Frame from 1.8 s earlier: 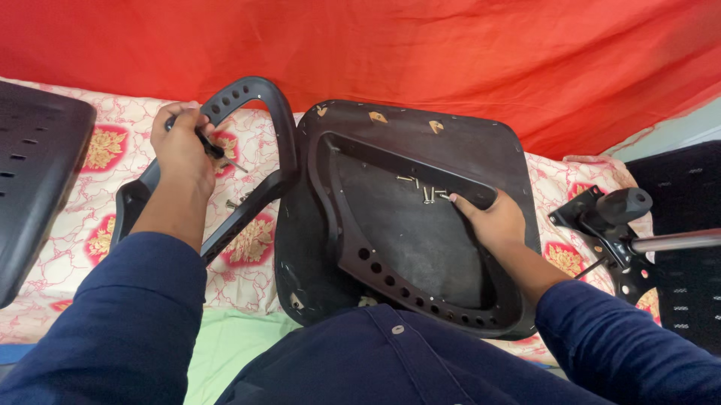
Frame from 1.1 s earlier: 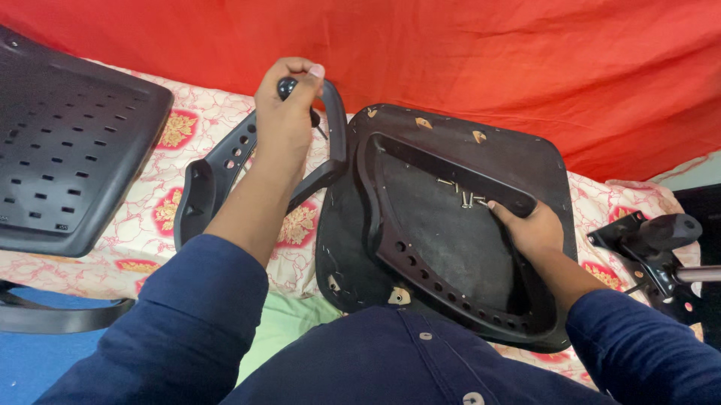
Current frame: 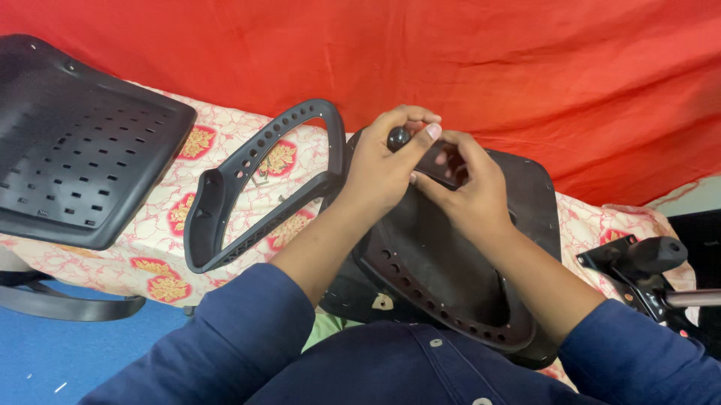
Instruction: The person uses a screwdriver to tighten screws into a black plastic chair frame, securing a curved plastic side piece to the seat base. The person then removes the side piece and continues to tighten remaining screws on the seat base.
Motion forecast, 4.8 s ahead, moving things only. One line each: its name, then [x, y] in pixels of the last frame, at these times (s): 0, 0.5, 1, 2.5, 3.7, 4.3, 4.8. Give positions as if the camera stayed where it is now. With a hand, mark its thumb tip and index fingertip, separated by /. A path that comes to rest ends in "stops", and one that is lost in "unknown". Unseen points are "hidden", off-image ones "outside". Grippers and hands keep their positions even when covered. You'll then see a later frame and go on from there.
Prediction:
black-handled screwdriver: [399, 139] [441, 178] [509, 135] [403, 180] [417, 188] [442, 157] [390, 149]
curved black plastic armrest with holes: [385, 256] [401, 288] [384, 266] [386, 263] [386, 263] [379, 265] [369, 269]
small metal screw: hidden hidden [426, 173] [343, 133] [367, 119] [378, 158] [360, 172]
left hand: [435, 129]/[435, 123] [477, 174]/[471, 158] [377, 172]/[380, 178] [330, 131]/[338, 131] [362, 135]/[370, 132] [357, 200]/[352, 182] [359, 206]/[354, 185]
right hand: [413, 179]/[436, 140] [440, 202]/[443, 168] [550, 117]/[539, 128] [435, 187]/[427, 188] [441, 199]/[442, 218] [449, 153]/[456, 156] [389, 148]/[406, 140]

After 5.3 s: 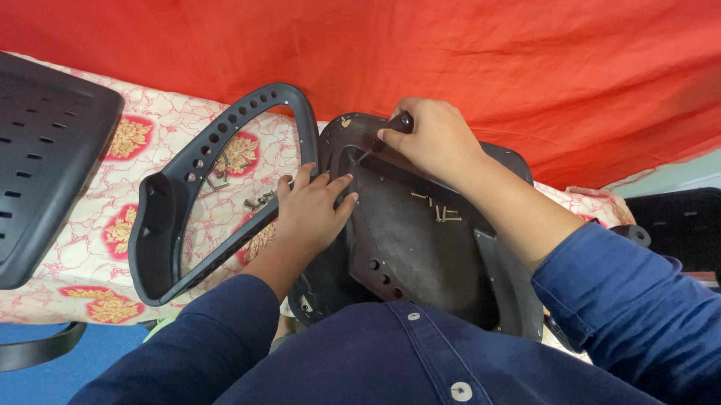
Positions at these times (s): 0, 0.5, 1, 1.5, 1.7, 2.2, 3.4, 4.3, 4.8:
black-handled screwdriver: [385, 136] [381, 134] [381, 133] [380, 135] [381, 136] [379, 135] [370, 130] [364, 121] [365, 124]
right hand: [383, 135]/[401, 125] [377, 137]/[394, 124] [379, 138]/[393, 124] [375, 141]/[388, 127] [376, 142]/[388, 129] [375, 142]/[387, 130] [364, 133]/[384, 127] [371, 70]/[351, 91] [369, 72]/[359, 89]

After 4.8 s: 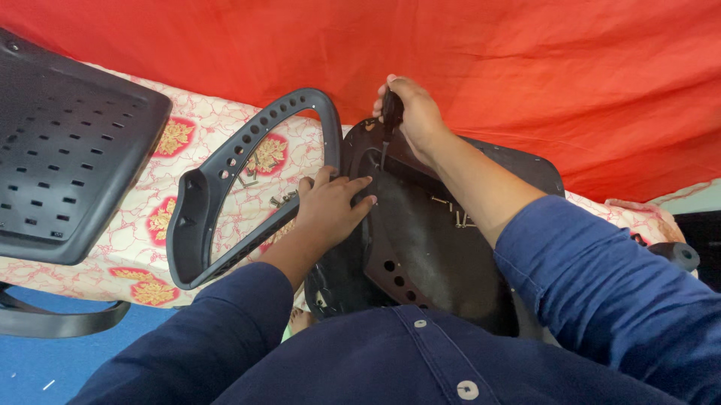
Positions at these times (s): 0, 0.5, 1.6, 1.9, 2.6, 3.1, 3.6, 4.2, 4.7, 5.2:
black-handled screwdriver: [389, 126] [405, 120] [405, 119] [405, 119] [400, 122] [389, 128] [394, 135] stops
right hand: [394, 76]/[383, 92] [425, 75]/[416, 86] [425, 73]/[416, 84] [424, 74]/[415, 84] [418, 77]/[408, 89] [391, 88]/[397, 100] [403, 96]/[397, 108] [408, 92]/[406, 100] [413, 85]/[411, 96] [409, 91]/[406, 102]

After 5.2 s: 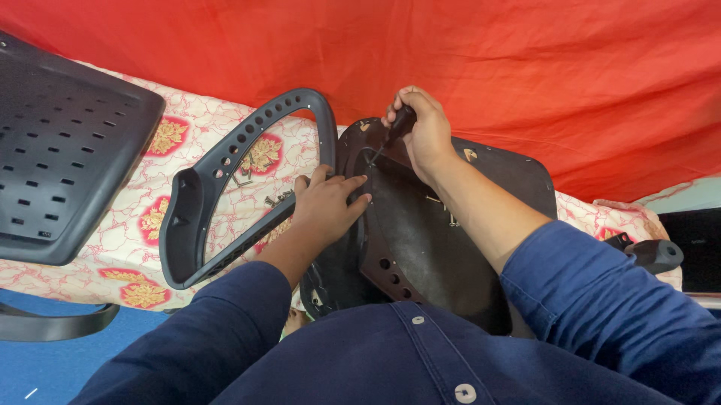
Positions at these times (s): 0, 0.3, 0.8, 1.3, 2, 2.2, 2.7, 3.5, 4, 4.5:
left hand: [367, 201]/[361, 180] [367, 201]/[362, 180] [368, 202]/[362, 181] [368, 202]/[362, 181] [367, 202]/[361, 181] [367, 202]/[362, 180] [369, 203]/[359, 183] [386, 197]/[367, 173] [381, 194]/[366, 172] [379, 196]/[366, 170]

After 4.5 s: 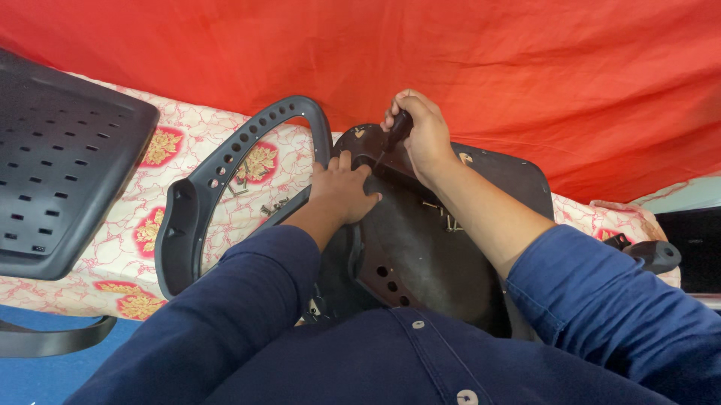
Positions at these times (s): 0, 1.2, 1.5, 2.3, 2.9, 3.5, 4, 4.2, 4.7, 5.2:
black-handled screwdriver: [393, 136] [393, 131] [385, 133] [392, 134] [387, 133] [382, 135] [390, 131] [406, 130] [441, 151] [465, 172]
left hand: [379, 199]/[365, 173] [381, 199]/[367, 178] [382, 198]/[368, 177] [382, 196]/[364, 180] [383, 199]/[374, 172] [383, 197]/[368, 172] [380, 195]/[366, 168] [379, 188]/[370, 163] [393, 194]/[388, 188] [393, 219]/[392, 209]
right hand: [402, 97]/[400, 111] [408, 92]/[397, 102] [397, 96]/[383, 106] [406, 93]/[394, 104] [399, 95]/[388, 105] [395, 97]/[382, 107] [407, 93]/[395, 103] [431, 89]/[420, 98] [488, 111]/[472, 118] [519, 133]/[500, 140]

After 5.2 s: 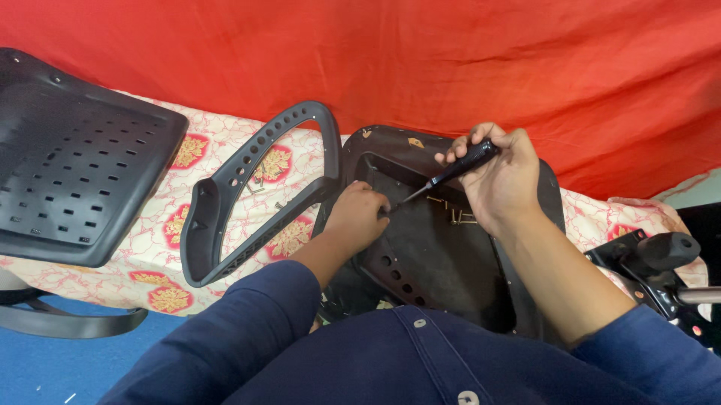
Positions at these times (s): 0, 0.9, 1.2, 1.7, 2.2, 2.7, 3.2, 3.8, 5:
black-handled screwdriver: [448, 173] [513, 223] [488, 248] [497, 251] [490, 238] [491, 230] [472, 185] [450, 174] [466, 157]
small metal screw: hidden hidden hidden hidden hidden hidden [410, 210] [395, 205] [393, 191]
left hand: [386, 222]/[385, 212] [391, 222]/[382, 203] [387, 206]/[385, 203] [387, 199]/[387, 199] [394, 208]/[394, 208] [420, 223]/[418, 217] [413, 212]/[405, 208] [402, 209]/[395, 206] [396, 196]/[389, 194]
right hand: [500, 134]/[481, 142] [516, 200]/[520, 221] [491, 228]/[496, 249] [500, 229]/[502, 250] [491, 206]/[489, 228] [513, 192]/[502, 215] [524, 140]/[507, 165] [505, 118]/[490, 144] [541, 103]/[520, 121]

